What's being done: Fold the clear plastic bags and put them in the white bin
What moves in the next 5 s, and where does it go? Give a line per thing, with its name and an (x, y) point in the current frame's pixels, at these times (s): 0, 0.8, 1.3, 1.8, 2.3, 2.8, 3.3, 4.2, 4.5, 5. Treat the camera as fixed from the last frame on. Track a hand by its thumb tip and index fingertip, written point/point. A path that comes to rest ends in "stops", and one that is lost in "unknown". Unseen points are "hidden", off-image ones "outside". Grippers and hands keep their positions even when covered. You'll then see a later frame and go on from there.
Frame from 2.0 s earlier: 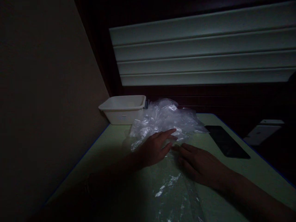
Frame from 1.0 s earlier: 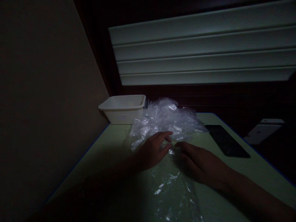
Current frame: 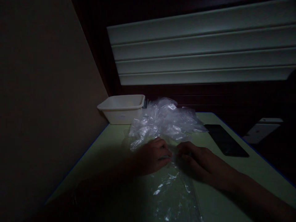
left hand: (171, 162)/(172, 158) (141, 141)/(137, 144) (144, 145)/(141, 148) (155, 149)/(151, 152) (156, 165)/(161, 154) (155, 161)/(160, 155) (157, 166)/(166, 161) (161, 160)/(168, 159) (162, 163)/(172, 159) (163, 165)/(172, 161)
right hand: (186, 158)/(179, 155) (182, 171)/(174, 173) (183, 171)/(175, 174) (183, 171)/(175, 174) (183, 171)/(175, 174) (183, 171)/(174, 173) (183, 171)/(174, 172) (182, 170)/(177, 173) (184, 166)/(180, 170) (188, 156)/(200, 173)

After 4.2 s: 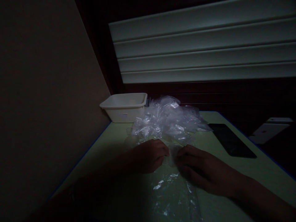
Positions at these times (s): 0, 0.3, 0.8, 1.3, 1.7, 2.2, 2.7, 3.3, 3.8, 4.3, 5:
clear plastic bag: (173, 183) (173, 183) (177, 183) (178, 184) (184, 185) (186, 186) (188, 186) (188, 185) (187, 186) (183, 187) (169, 188)
left hand: (163, 159)/(171, 158) (165, 162)/(175, 158) (166, 164)/(174, 160) (167, 165)/(176, 160) (170, 174)/(180, 165) (170, 178)/(179, 175) (172, 190)/(184, 183) (164, 163)/(162, 164) (167, 166)/(173, 162) (168, 170)/(176, 163) (166, 161)/(165, 162)
right hand: (186, 170)/(180, 173) (188, 166)/(183, 170) (191, 156)/(204, 173) (193, 162)/(196, 168) (199, 163)/(203, 169) (197, 162)/(203, 168) (195, 160)/(202, 167) (197, 158)/(204, 166) (193, 159)/(201, 167) (183, 162)/(191, 168) (179, 167)/(178, 172)

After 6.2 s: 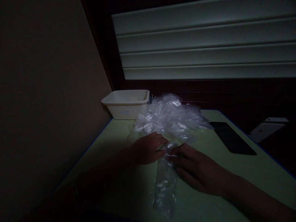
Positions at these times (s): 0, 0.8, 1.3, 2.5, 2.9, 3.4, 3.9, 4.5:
clear plastic bag: (166, 180) (164, 178) (163, 178) (174, 177) (178, 164) (182, 176) (177, 173) (183, 166)
left hand: (166, 152)/(169, 145) (165, 153)/(169, 139) (166, 152)/(170, 138) (177, 150)/(174, 155) (175, 138)/(174, 143) (184, 153)/(180, 156) (182, 148)/(179, 155) (187, 162)/(183, 162)
right hand: (180, 171)/(167, 161) (183, 154)/(179, 149) (180, 150)/(179, 151) (185, 142)/(184, 133) (187, 140)/(182, 138) (187, 140)/(186, 142) (190, 138)/(188, 141) (192, 136)/(194, 141)

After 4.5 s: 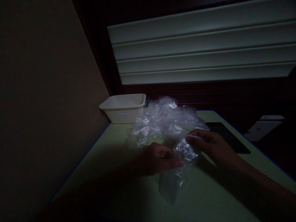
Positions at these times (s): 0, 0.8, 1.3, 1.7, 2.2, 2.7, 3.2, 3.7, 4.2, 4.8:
clear plastic bag: (178, 168) (190, 151) (192, 150) (185, 170) (183, 170) (178, 161) (178, 153) (178, 152) (184, 157) (183, 156)
left hand: (181, 164)/(179, 164) (181, 170)/(177, 171) (179, 166)/(175, 174) (180, 158)/(177, 162) (181, 162)/(178, 166) (174, 148)/(172, 154) (171, 143)/(170, 148) (171, 142)/(170, 147) (170, 142)/(171, 148) (169, 140)/(174, 143)
right hand: (185, 137)/(188, 143) (197, 129)/(197, 133) (201, 128)/(201, 133) (192, 138)/(194, 143) (189, 137)/(189, 143) (195, 129)/(186, 132) (185, 146)/(185, 151) (185, 142)/(184, 142) (188, 143)/(187, 145) (194, 142)/(188, 148)

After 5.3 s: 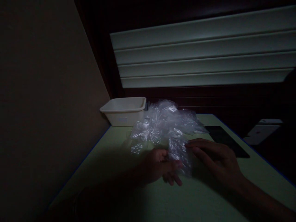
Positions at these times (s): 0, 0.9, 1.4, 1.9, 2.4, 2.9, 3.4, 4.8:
clear plastic bag: (179, 157) (174, 147) (181, 153) (186, 163) (184, 159) (182, 157) (185, 161) (180, 152)
left hand: (183, 164)/(182, 165) (179, 155)/(177, 153) (181, 163)/(179, 168) (185, 176)/(182, 183) (184, 170)/(180, 177) (183, 168)/(179, 173) (184, 173)/(180, 180) (182, 162)/(179, 168)
right hand: (192, 148)/(186, 148) (180, 153)/(184, 157) (187, 151)/(178, 145) (189, 146)/(183, 156) (190, 146)/(184, 150) (192, 145)/(184, 150) (191, 146)/(183, 149) (193, 143)/(182, 144)

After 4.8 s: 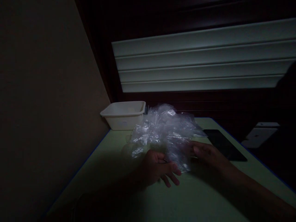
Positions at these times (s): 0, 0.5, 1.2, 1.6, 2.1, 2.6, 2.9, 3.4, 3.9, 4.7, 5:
clear plastic bag: (179, 155) (177, 154) (179, 150) (177, 153) (176, 157) (178, 161) (181, 163) (180, 164) (181, 163) (179, 164) (181, 165)
left hand: (180, 166)/(178, 171) (179, 163)/(178, 167) (181, 166)/(178, 160) (169, 148)/(169, 151) (166, 148)/(166, 150) (169, 152)/(169, 154) (171, 154)/(171, 158) (169, 152)/(168, 154) (170, 153)/(169, 147) (170, 153)/(170, 155) (170, 152)/(170, 149)
right hand: (191, 147)/(180, 147) (182, 152)/(186, 155) (186, 147)/(189, 150) (184, 149)/(187, 153) (181, 153)/(184, 157) (186, 147)/(184, 148) (186, 147)/(188, 151) (185, 149)/(186, 153) (184, 147)/(186, 151) (183, 151)/(181, 149) (185, 150)/(182, 147)

